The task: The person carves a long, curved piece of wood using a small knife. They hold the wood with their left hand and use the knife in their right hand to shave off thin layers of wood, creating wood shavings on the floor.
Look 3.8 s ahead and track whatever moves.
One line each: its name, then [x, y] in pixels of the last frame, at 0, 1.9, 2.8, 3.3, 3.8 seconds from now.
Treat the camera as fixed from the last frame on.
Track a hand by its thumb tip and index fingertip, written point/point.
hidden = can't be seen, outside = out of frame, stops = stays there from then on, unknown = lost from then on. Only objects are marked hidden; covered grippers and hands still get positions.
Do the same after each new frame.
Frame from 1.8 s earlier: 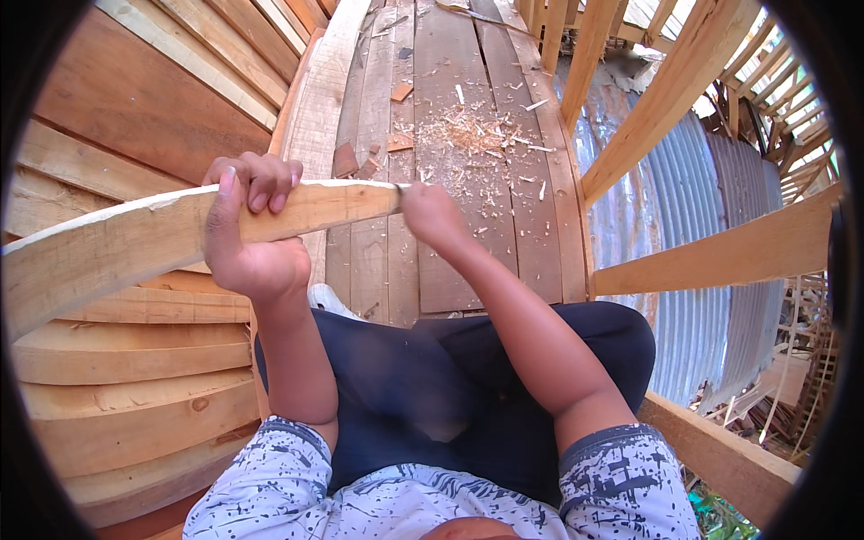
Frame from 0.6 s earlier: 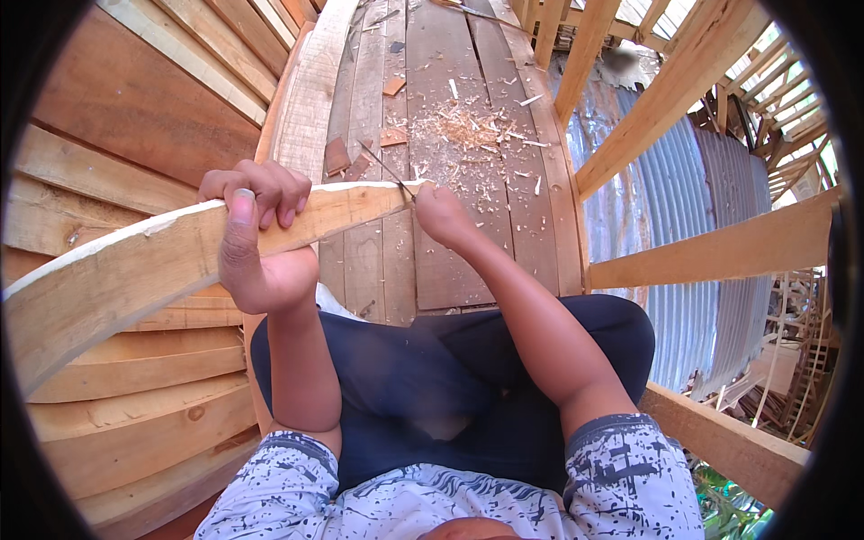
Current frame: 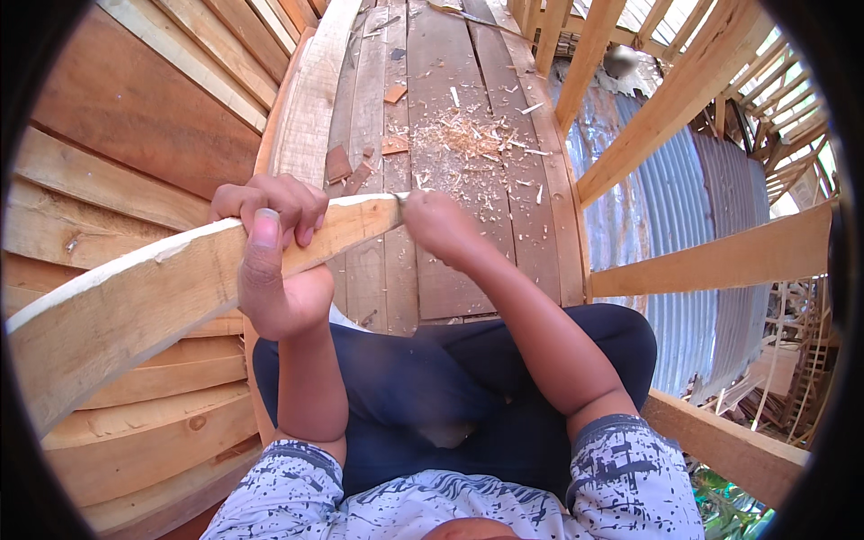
long curved piece of wood: [223, 263] [228, 261] [227, 282] [227, 279] [217, 233]
small knife: [401, 200] [442, 202] [385, 229] [390, 221] [463, 204]
left hand: [270, 221]/[264, 229] [252, 298]/[249, 282] [226, 327]/[236, 309] [223, 320]/[238, 299] [228, 247]/[238, 241]
right hand: [418, 198]/[424, 222] [447, 208]/[454, 227] [411, 227]/[416, 245] [422, 213]/[429, 240] [462, 212]/[463, 225]

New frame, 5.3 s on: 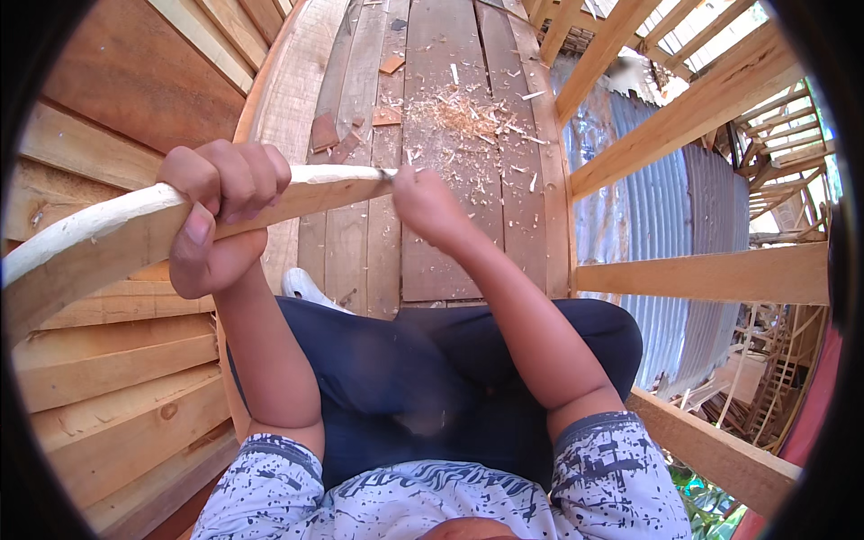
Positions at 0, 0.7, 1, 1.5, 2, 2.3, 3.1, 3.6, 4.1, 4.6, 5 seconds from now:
long curved piece of wood: [189, 212] [180, 244] [188, 253] [187, 249] [199, 260] [195, 253] [179, 225] [171, 211] [194, 185] stops
small knife: [386, 175] [358, 179] [412, 190] [371, 193] [411, 190] [373, 197] [337, 175] [368, 175] [416, 163] [414, 148] [371, 146]
left hand: [208, 216]/[207, 208] [205, 281]/[215, 262] [219, 290]/[229, 271] [204, 288]/[227, 274] [216, 319]/[247, 292] [204, 300]/[232, 283] [186, 240]/[213, 234] [185, 202]/[203, 201] [181, 166]/[198, 168] [181, 161]/[198, 162] [180, 166]/[192, 176]
right hand: [423, 177]/[426, 195] [408, 187]/[414, 210] [430, 191]/[434, 211] [407, 188]/[412, 208] [427, 185]/[435, 214] [398, 184]/[415, 207] [396, 176]/[403, 204] [393, 174]/[407, 220] [410, 180]/[417, 193] [419, 167]/[435, 195] [389, 176]/[406, 193]

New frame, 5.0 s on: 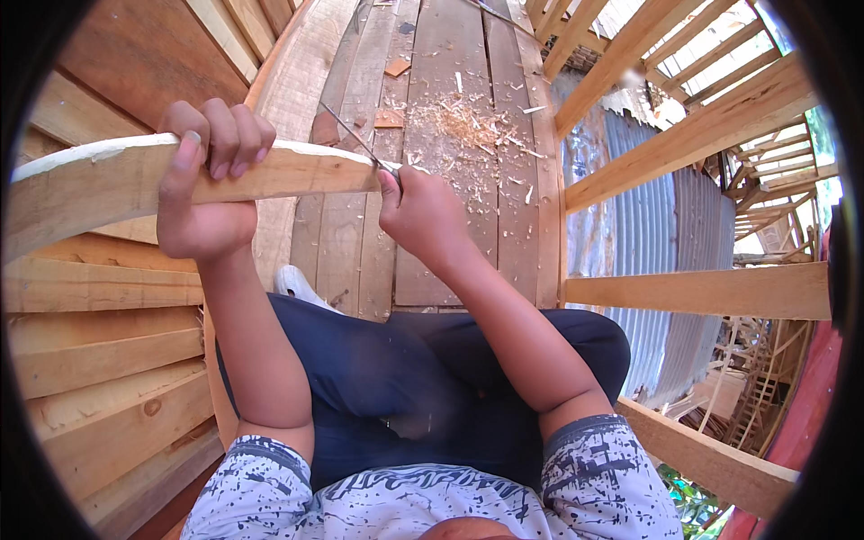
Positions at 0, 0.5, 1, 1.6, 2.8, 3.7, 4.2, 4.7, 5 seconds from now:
long curved piece of wood: [203, 173] [193, 182] [229, 90] outside [434, 32] [423, 14] [412, 33] [401, 23] [433, 39]
small knife: [367, 150] [399, 161] [433, 177] [438, 127] [444, 90] [446, 99] [429, 116] [458, 55] [449, 80]
left hand: [185, 154]/[194, 167] [185, 166]/[192, 174] [285, 99]/[302, 108] outside outside outside outside outside outside
right hand: [384, 181]/[399, 199] [412, 185]/[421, 200] [440, 184]/[459, 200] [440, 145]/[445, 170] [440, 131]/[434, 148] [444, 124]/[433, 141] [427, 147]/[428, 157] [460, 92]/[447, 118] [442, 104]/[436, 119]

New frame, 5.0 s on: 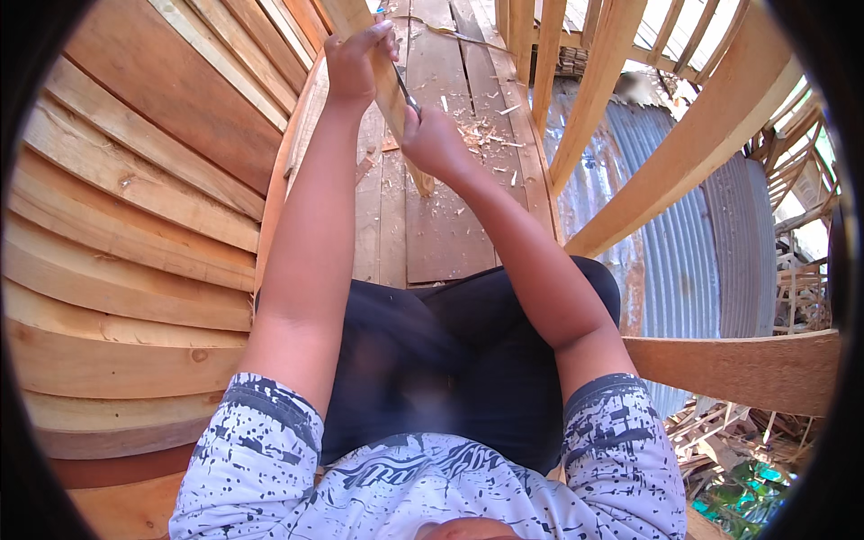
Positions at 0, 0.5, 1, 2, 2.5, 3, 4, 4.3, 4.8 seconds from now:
long curved piece of wood: [378, 70] [366, 60] [374, 66] [376, 63] [394, 63] [408, 61] [389, 64] [383, 62] [368, 65]
small knife: [408, 96] [401, 111] [414, 78] [407, 106] [431, 145] [435, 156] [417, 125] [408, 108] [412, 132]
left hand: [380, 26]/[383, 24] [384, 29]/[382, 25] [385, 22]/[386, 19] [376, 17]/[378, 16] [402, 16]/[401, 12] [418, 20]/[417, 25] [398, 14]/[396, 14] [391, 14]/[390, 13] [367, 16]/[367, 17]
right hand: [405, 113]/[409, 127] [408, 136]/[413, 147] [410, 117]/[412, 133] [409, 130]/[411, 146] [440, 148]/[434, 172] [439, 163]/[438, 175] [427, 144]/[420, 157] [420, 138]/[417, 150] [423, 154]/[424, 164]

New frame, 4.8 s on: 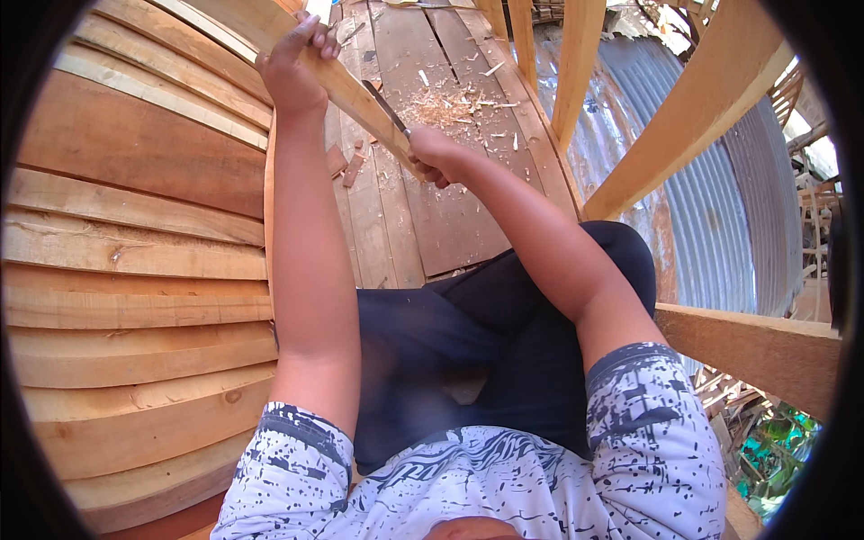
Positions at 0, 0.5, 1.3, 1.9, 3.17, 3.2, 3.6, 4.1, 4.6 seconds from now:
small knife: [397, 120] [395, 117] [382, 111] [377, 96] [381, 105] [383, 108] [395, 118] [382, 89] [431, 148]
right hand: [415, 139]/[417, 150] [412, 128]/[418, 137] [404, 128]/[405, 139] [399, 101]/[400, 129] [388, 123]/[398, 140] [389, 125]/[398, 142] [395, 129]/[408, 143] [393, 114]/[406, 129] [426, 156]/[443, 162]

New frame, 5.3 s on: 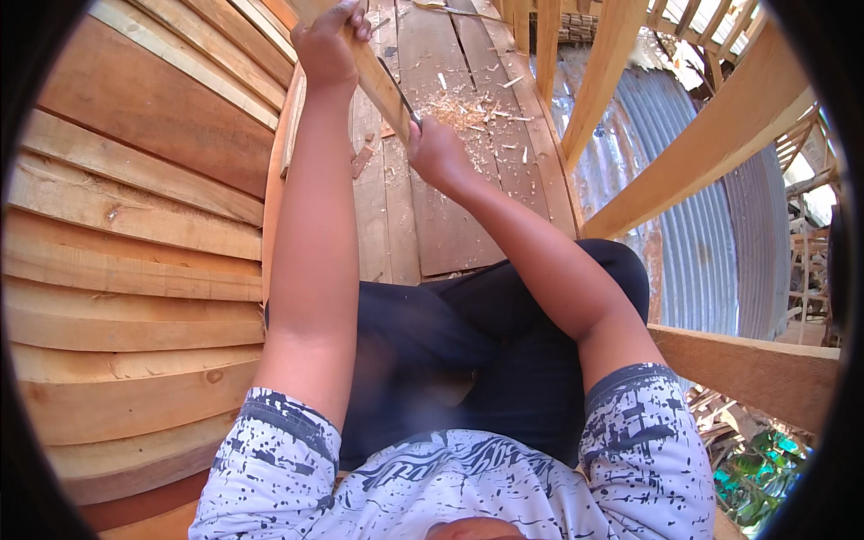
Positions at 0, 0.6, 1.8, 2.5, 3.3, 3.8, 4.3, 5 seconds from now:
long curved piece of wood: [359, 54] [363, 48] [312, 49] [244, 125] [232, 124] [233, 122] [230, 123] [227, 128]
small knife: [406, 103] [417, 120] [457, 163] [526, 174] [456, 223] [444, 183] [508, 139] [512, 211]
left hand: [349, 0]/[353, 5] outside [318, 24]/[315, 28] [242, 97]/[249, 108] [209, 110]/[214, 116] [215, 104]/[218, 113] [213, 108]/[218, 111] [210, 114]/[215, 113]
right hand: [413, 124]/[423, 135] [430, 150]/[438, 149] [461, 183]/[465, 179] [553, 178]/[554, 166] [486, 205]/[476, 197] [473, 187]/[464, 180] [534, 154]/[529, 144] [531, 182]/[517, 174]

